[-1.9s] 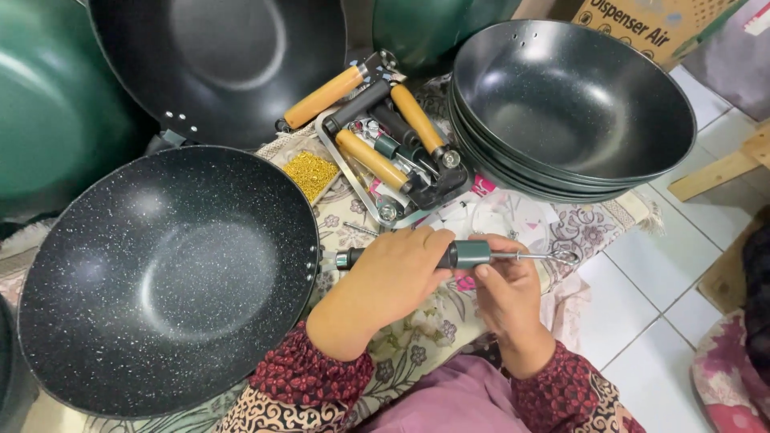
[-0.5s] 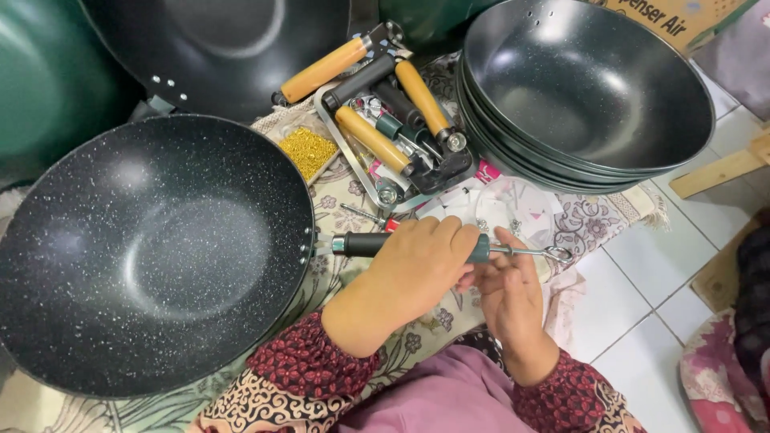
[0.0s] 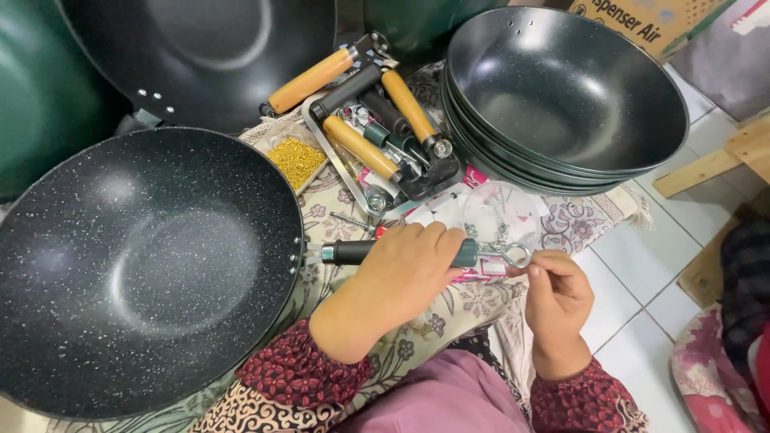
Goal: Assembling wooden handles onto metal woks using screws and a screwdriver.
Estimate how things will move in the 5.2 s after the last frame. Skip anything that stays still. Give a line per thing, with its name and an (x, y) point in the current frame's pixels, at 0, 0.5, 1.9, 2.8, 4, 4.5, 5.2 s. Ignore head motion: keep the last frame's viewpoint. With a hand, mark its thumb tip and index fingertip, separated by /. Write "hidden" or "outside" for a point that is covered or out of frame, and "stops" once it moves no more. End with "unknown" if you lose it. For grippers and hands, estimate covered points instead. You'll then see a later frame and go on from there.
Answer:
long metal eye bolt: (510, 255) (504, 256) (503, 250) (498, 259) stops
right hand: (532, 270)/(536, 263) (510, 265)/(515, 250) (500, 270)/(513, 239) (500, 269)/(500, 251) (500, 257)/(495, 246) (494, 265)/(503, 253) (498, 262)/(494, 256)

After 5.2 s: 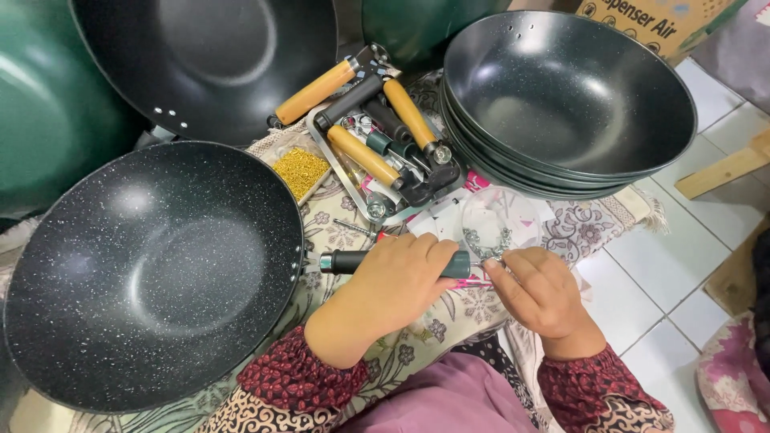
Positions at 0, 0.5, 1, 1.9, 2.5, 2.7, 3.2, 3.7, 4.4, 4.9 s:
black speckled wok: (154, 275) (154, 275) (154, 275) (89, 264) (87, 279) (91, 279) (95, 277) (125, 273) (153, 289) (166, 301)
black and green wok handle: (396, 263) (395, 264) (395, 264) (384, 256) (384, 261) (384, 262) (379, 264) (388, 271) (415, 258) (430, 261)
long metal eye bolt: (488, 265) (486, 270) (487, 266) (458, 264) (453, 267) (451, 267) (447, 269) (486, 283) (490, 256) (510, 258)
small tray of gold rivets: (300, 172) (300, 172) (300, 172) (300, 172) (291, 155) (289, 152) (301, 164) stops
left hand: (454, 279)/(450, 243) (449, 281)/(447, 247) (436, 285)/(438, 241) (423, 271)/(424, 248) (416, 267)/(416, 259) (418, 268)/(422, 253) (412, 266)/(407, 257) (374, 322)/(359, 283) (229, 384)/(223, 384) (260, 395)/(256, 384)
right hand: (492, 266)/(486, 260) (488, 273)/(488, 261) (487, 275)/(488, 260) (345, 204)/(339, 192) (298, 184)/(296, 176) (294, 177)/(296, 171) (421, 252)/(408, 222) (467, 295)/(468, 262) (479, 273)/(476, 246) (495, 270)/(491, 248)

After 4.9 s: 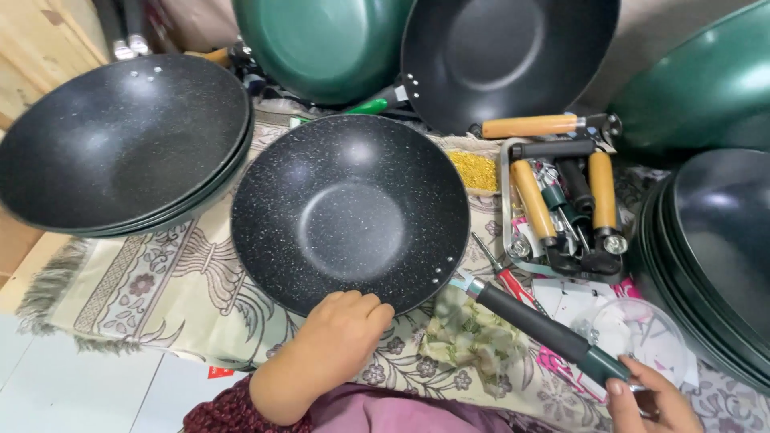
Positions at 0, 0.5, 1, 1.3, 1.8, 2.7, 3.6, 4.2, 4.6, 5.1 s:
black speckled wok: (350, 216) (349, 212) (359, 217) (363, 207) stops
long metal eye bolt: (641, 392) (636, 396) (654, 415) (656, 404) (657, 396) (647, 398) (646, 397) (637, 396) (644, 394) (648, 394)
left hand: (378, 329)/(383, 320) (619, 402)/(638, 386) (611, 384)/(638, 349) (620, 385)/(617, 352) (616, 380)/(622, 343) (608, 382)/(611, 350) (605, 379)/(608, 347) (608, 380)/(610, 347) (605, 378)/(610, 344) (602, 377)/(614, 341)
right hand: (615, 390)/(625, 367) (608, 420)/(630, 372) (623, 421)/(638, 390) (624, 413)/(643, 377) (630, 405)/(668, 376) (648, 400)/(670, 400) (631, 406)/(659, 383) (647, 393)/(624, 403) (640, 401)/(670, 392) (656, 388)/(645, 403)

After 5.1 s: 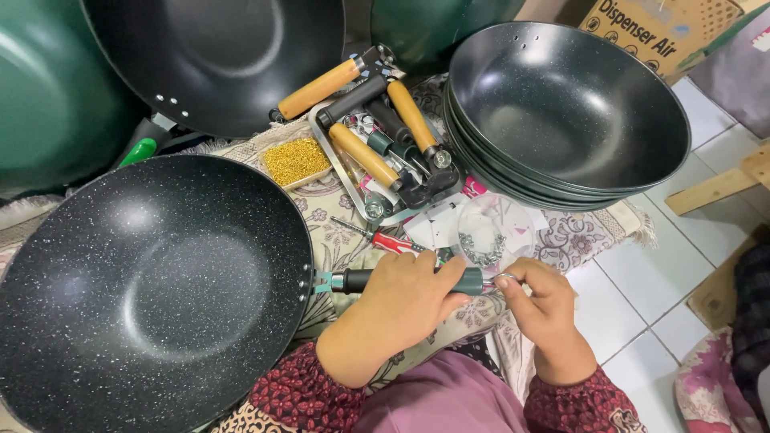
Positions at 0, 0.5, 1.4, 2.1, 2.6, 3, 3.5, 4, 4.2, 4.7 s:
right hand: (500, 274)/(501, 289) (489, 288)/(501, 268) (495, 292)/(505, 265) (501, 283)/(493, 278) (492, 288)/(507, 274) (490, 293)/(496, 274) (486, 292)/(502, 272) (495, 289)/(494, 276) (496, 290)/(490, 274) (489, 297)/(506, 275)

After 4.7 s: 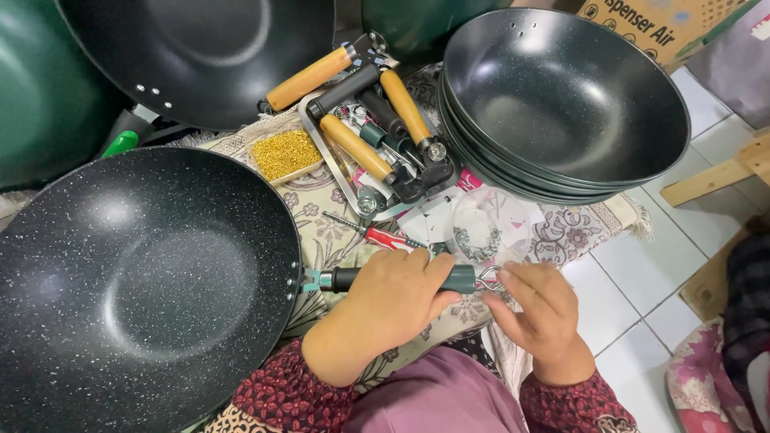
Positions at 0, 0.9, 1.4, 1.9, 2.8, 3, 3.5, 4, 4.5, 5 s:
right hand: (484, 293)/(501, 271) (500, 286)/(500, 261) (487, 285)/(498, 276) (487, 288)/(490, 274) (495, 282)/(496, 279) stops

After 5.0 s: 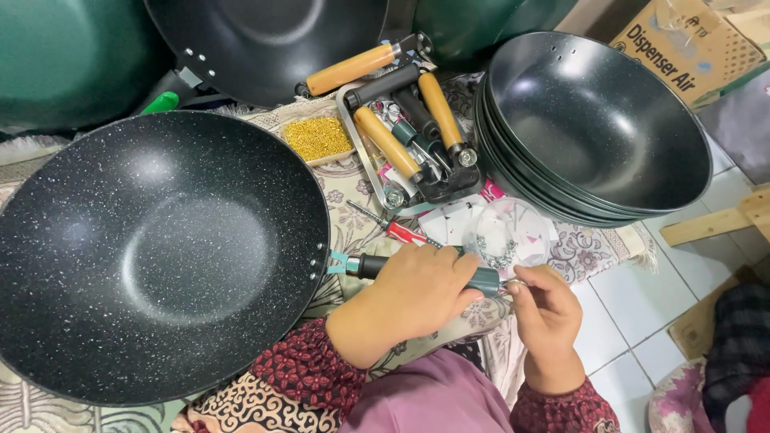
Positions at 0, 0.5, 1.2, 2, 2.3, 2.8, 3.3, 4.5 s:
right hand: (512, 290)/(516, 273) (510, 299)/(521, 290) (514, 287)/(516, 272) (513, 291)/(521, 270) (514, 296)/(522, 290) (513, 296)/(520, 282) (512, 301)/(524, 289) (514, 291)/(518, 293)

